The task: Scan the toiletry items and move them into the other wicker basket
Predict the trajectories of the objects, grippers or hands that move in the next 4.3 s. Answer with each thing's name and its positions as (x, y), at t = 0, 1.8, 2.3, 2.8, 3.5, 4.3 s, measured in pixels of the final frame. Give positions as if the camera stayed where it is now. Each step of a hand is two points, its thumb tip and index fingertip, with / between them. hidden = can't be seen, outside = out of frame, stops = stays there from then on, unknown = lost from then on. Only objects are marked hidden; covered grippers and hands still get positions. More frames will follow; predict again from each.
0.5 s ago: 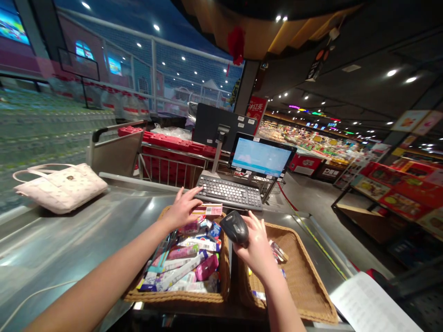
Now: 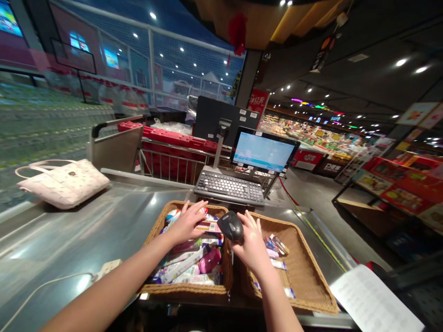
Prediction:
black barcode scanner: (231, 226) (311, 238) (312, 239) (315, 242) (306, 242) (257, 232)
long white and blue toothbrush packet: (277, 290) (285, 284) (288, 286) (295, 259) (291, 224) (251, 206)
left hand: (202, 230)/(205, 223) (257, 288)/(266, 284) (271, 292)/(274, 284) (277, 250)/(278, 253) (269, 215)/(269, 220) (233, 199)/(234, 202)
right hand: (235, 242)/(231, 226) (312, 251)/(312, 234) (314, 252)/(313, 234) (317, 255)/(317, 237) (306, 254)/(306, 234) (266, 248)/(257, 223)

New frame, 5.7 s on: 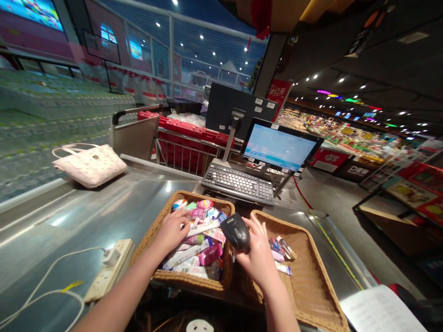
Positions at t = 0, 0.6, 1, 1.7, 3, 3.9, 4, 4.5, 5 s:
black barcode scanner: (235, 231) (259, 242) (308, 260) (344, 274) (338, 269) (288, 228) (280, 226) (251, 220) (240, 219)
slim tan and black packet: (286, 248) (286, 248) (286, 248) (286, 248) (288, 249) (263, 199) (257, 195) (233, 189) (224, 191)
left hand: (189, 223)/(189, 230) (226, 227)/(226, 226) (284, 236)/(288, 232) (289, 241)/(287, 241) (289, 246)/(292, 244) (254, 198)/(257, 194) (247, 195)/(249, 192) (221, 191)/(223, 188) (211, 192)/(213, 190)
right hand: (240, 247)/(234, 226) (262, 259)/(258, 238) (311, 279)/(310, 252) (345, 289)/(348, 267) (340, 284)/(341, 262) (293, 245)/(287, 222) (286, 245)/(278, 221) (257, 238)/(247, 216) (245, 236)/(237, 217)

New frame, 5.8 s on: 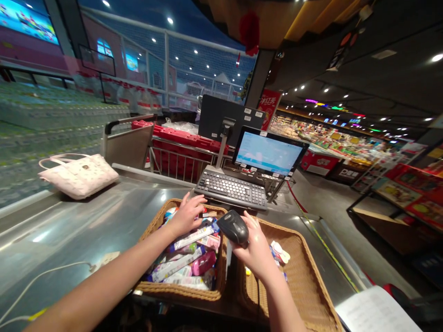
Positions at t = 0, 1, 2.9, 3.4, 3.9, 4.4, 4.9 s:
black barcode scanner: (233, 227) (306, 242) (330, 255) (321, 250) (276, 238) (244, 232) (238, 233)
small white floss pack: (280, 252) (280, 252) (275, 258) (281, 233) (251, 211) (224, 202) (214, 200)
left hand: (199, 218)/(204, 215) (260, 235)/(258, 231) (273, 256)/(275, 254) (274, 227)/(278, 228) (243, 208)/(249, 205) (214, 203)/(221, 197) (204, 202)/(211, 196)
right hand: (236, 243)/(229, 226) (303, 253)/(304, 235) (331, 270)/(331, 248) (320, 262)/(324, 243) (282, 254)/(273, 231) (253, 252)/(244, 228) (245, 252)/(235, 229)

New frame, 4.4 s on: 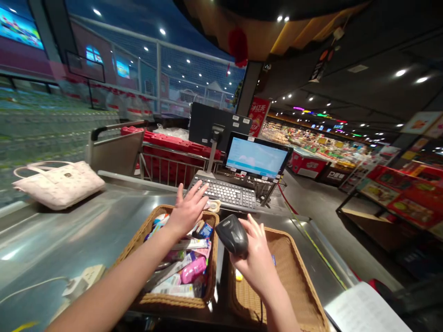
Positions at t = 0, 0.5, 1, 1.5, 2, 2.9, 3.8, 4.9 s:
black barcode scanner: (232, 234) (225, 236) (229, 239) (226, 245) (212, 260) (311, 260) (318, 258) (274, 246)
small white floss pack: (213, 206) (202, 205) (199, 213) (195, 238) (191, 245) hidden hidden hidden
lilac rectangular case: (264, 267) (264, 267) (264, 267) (264, 267) (264, 267) (264, 267) (266, 268) (236, 215)
left hand: (202, 208)/(209, 201) (193, 207)/(200, 201) (192, 216)/(195, 213) (188, 242)/(191, 236) (186, 267)/(184, 256) (265, 267)/(265, 259) (263, 269)/(265, 259) (229, 221)/(229, 218)
right hand: (240, 253)/(231, 231) (232, 254)/(222, 232) (234, 257)/(227, 235) (232, 264)/(224, 241) (220, 278)/(208, 256) (310, 273)/(312, 252) (318, 270)/(320, 252) (277, 261)/(273, 239)

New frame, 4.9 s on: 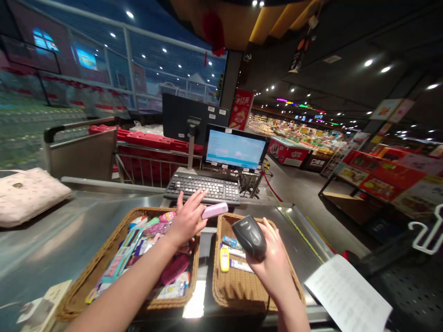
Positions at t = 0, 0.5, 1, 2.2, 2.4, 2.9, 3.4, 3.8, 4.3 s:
black barcode scanner: (249, 237) (206, 243) (192, 247) (185, 250) (189, 249) (252, 238) (288, 242) (295, 242) (298, 245)
lilac rectangular case: (215, 210) (177, 212) (163, 214) (142, 271) (134, 278) stops
white toothbrush packet with blue ends: (241, 266) (241, 266) (241, 266) (241, 266) (241, 266) (241, 266) (241, 266) (241, 266) (255, 270)
left hand: (206, 217)/(206, 214) (162, 223)/(164, 217) (145, 226)/(148, 221) (114, 288)/(122, 277) (126, 285)/(124, 275) (197, 248)/(198, 239) (244, 255)/(247, 256) (244, 260)/(250, 259) (247, 251)/(249, 255)
right hand: (252, 251)/(248, 230) (214, 262)/(204, 236) (197, 266)/(188, 242) (191, 269)/(180, 250) (196, 267)/(184, 248) (251, 252)/(251, 230) (288, 258)/(290, 237) (296, 257)/(295, 237) (300, 261)/(299, 239)

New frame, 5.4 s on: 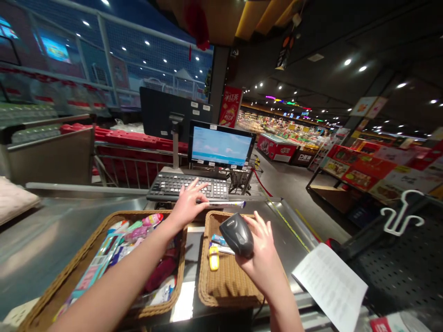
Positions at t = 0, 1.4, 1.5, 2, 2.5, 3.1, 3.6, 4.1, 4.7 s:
black barcode scanner: (237, 235) (174, 245) (173, 246) (174, 247) (226, 236) (265, 236) (274, 235) (281, 237) (278, 232)
white toothbrush packet with blue ends: (225, 204) (146, 226) (145, 232) (138, 240) stops
small blue and white tube packet: (225, 250) (225, 250) (225, 250) (225, 250) (225, 250) (225, 250) (225, 250) (225, 250) (233, 261)
left hand: (208, 203)/(206, 207) (121, 232)/(121, 235) (118, 237)/(118, 240) (117, 241)/(113, 247) (180, 236)/(179, 235) (223, 231)/(224, 232) unknown
right hand: (244, 251)/(236, 228) (183, 262)/(174, 238) (182, 262)/(172, 238) (182, 263)/(171, 239) (229, 251)/(224, 232) (266, 250)/(264, 231) (277, 247)/(273, 230) (284, 251)/(279, 231) (280, 244)/(276, 226)

